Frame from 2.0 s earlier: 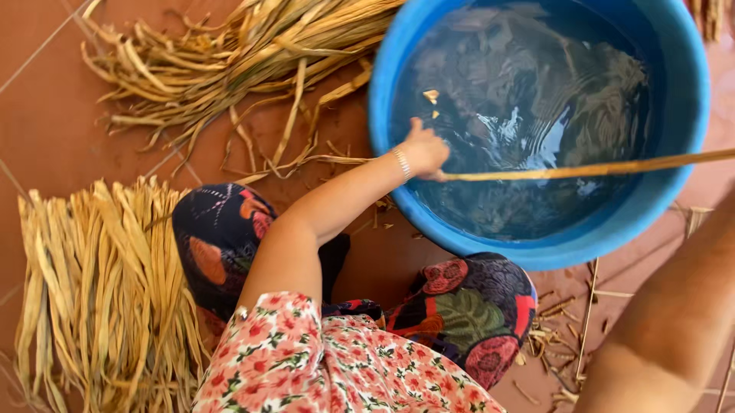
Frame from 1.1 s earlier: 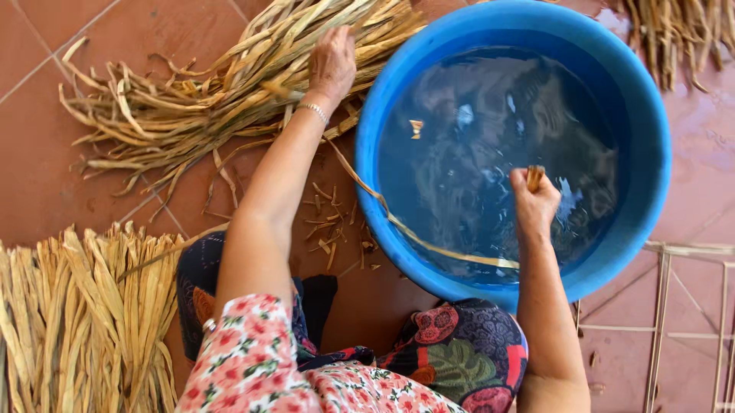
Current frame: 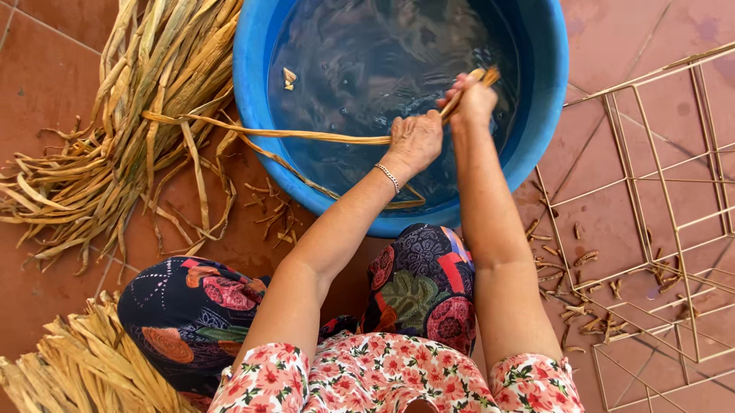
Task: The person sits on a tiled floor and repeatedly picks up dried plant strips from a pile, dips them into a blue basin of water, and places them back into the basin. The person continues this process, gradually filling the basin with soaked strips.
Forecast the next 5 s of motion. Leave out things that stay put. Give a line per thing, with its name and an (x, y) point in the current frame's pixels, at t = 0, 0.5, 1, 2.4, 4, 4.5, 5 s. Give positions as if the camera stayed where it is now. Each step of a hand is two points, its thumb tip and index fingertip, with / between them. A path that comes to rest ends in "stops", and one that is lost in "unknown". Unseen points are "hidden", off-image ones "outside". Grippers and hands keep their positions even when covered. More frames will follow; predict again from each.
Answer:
small bunch of dried plant strips: (362, 140) (452, 126) (480, 100) (334, 124) (513, 118) (497, 122) (440, 100)
left hand: (433, 126)/(431, 126) (431, 145)/(427, 146) (356, 150)/(356, 121) (405, 102)/(402, 85) (439, 171)/(431, 173) (355, 167)/(350, 168) (373, 154)/(374, 113)

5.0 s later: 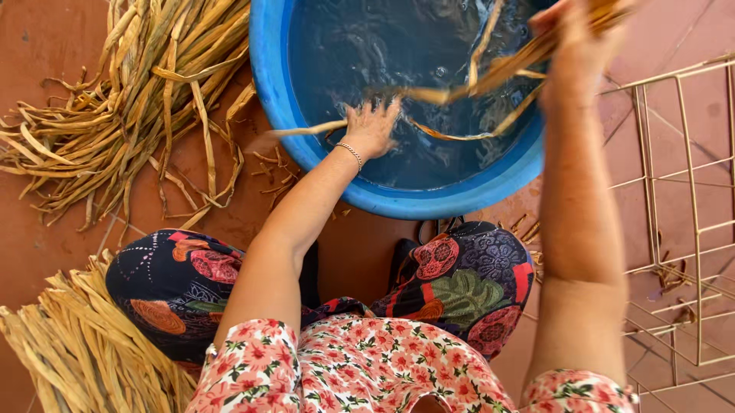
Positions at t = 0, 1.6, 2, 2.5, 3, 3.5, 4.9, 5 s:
small bunch of dried plant strips: (471, 88) (568, 52) (569, 79) (419, 131) outside outside (696, 303) (696, 303)
left hand: (392, 139)/(396, 95) (387, 93)/(370, 73) (343, 58)/(344, 55) (273, 67)/(269, 48) outside (399, 105)/(406, 92) (234, 43)/(221, 22) (208, 76)/(147, 18)
right hand: outside outside outside (591, 205)/(592, 196) outside outside (542, 213)/(551, 200) (511, 168)/(514, 156)

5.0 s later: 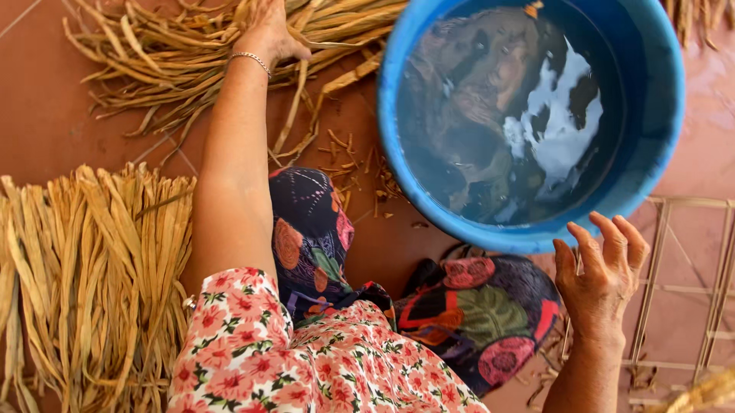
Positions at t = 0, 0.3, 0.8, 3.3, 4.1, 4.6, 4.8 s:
large bundle of long dried plant strips: (276, 40) (276, 40) (287, 22) (416, 33) (423, 64) (434, 72) (437, 81)
left hand: (311, 57)/outside (352, 105)/(340, 14) (309, 70)/outside (405, 50)/outside (453, 99)/(486, 94) (457, 116)/(479, 99) (468, 125)/(476, 114)
right hand: (560, 241)/(570, 231) (510, 188)/(511, 166) (509, 198)/(511, 178) (489, 221)/(520, 193) (482, 169)/(505, 122) (510, 167)/(515, 138) (519, 175)/(537, 145)

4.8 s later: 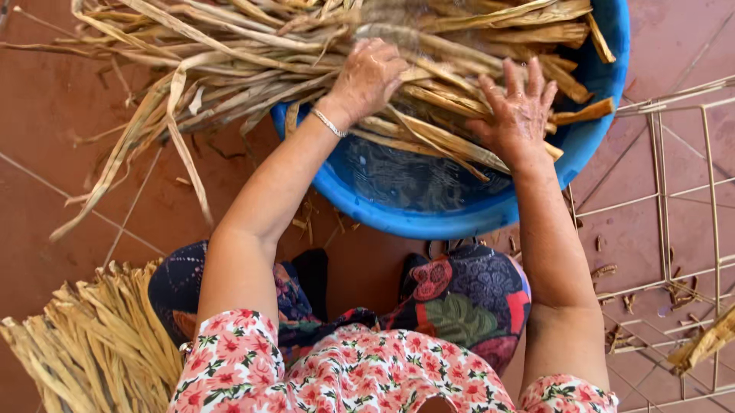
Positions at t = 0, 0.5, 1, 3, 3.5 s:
large bundle of long dried plant strips: (339, 63) (364, 244) stops
small bunch of dried plant strips: hidden (431, 145) (503, 124) (588, 141) (495, 183)
left hand: (403, 89)/(406, 74) (414, 125)/(413, 126) (480, 138)/(484, 122) (413, 121)/(417, 114) (495, 115)/(490, 114)
right hand: (477, 121)/(483, 82) (444, 161)/(446, 153) (538, 115)/(529, 105) outside (585, 119)/(563, 113)

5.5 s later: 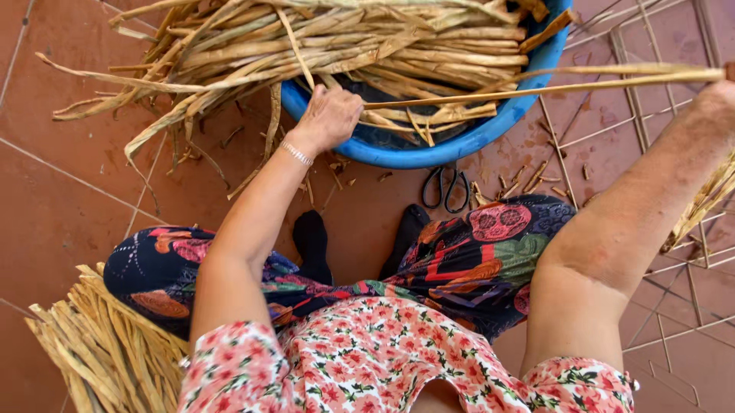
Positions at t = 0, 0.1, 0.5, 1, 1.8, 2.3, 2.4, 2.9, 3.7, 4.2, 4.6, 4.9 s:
large bundle of long dried plant strips: (322, 48) (322, 48) (322, 48) (322, 48) (322, 48) (322, 48) (322, 48) (322, 48) (322, 48) (322, 48) outside outside
small bunch of dried plant strips: (528, 92) (527, 103) (497, 112) (486, 90) (465, 106) (482, 81) (477, 94) (486, 107) (482, 86) (457, 88) (395, 113) (400, 114)
left hand: (359, 109)/(360, 110) (355, 116)/(359, 113) (424, 17)/outside (444, 58)/(448, 53) (513, 17)/(500, 32) (463, 101)/(451, 107) (457, 112)/(446, 119) (439, 138)/(431, 141) (325, 133)/(320, 136) (377, 124)/(381, 75) (361, 73)/(366, 46) (362, 71)/(364, 71)

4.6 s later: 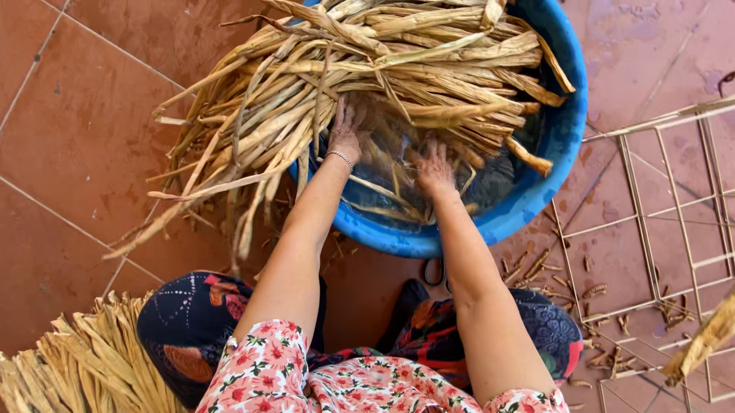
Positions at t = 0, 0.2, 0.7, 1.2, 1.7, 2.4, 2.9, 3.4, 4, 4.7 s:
large bundle of long dried plant strips: (350, 80) (351, 78) (331, 98) stops
small bunch of dried plant strips: (402, 184) (407, 185) (452, 209) (488, 183) (475, 155) (543, 165) (523, 164) (495, 169) (481, 153) (456, 159)
left hand: (372, 143)/(380, 118) (374, 143)/(376, 142) (420, 119)/(417, 118) (480, 114)/(491, 119) (488, 118)/(474, 128) (403, 138)/(389, 143) (395, 125)/(406, 113) (449, 93)/(449, 97) (469, 92)/(471, 68) (471, 78)/(486, 75)
right hand: (419, 165)/(413, 148) (421, 162)/(416, 143) (440, 158)/(435, 152) (522, 82)/(510, 84) (609, 34)/(587, 42) outside (726, 94)/(699, 93) (546, 78)/(517, 92) (493, 61)/(492, 58) (485, 45)/(469, 53)

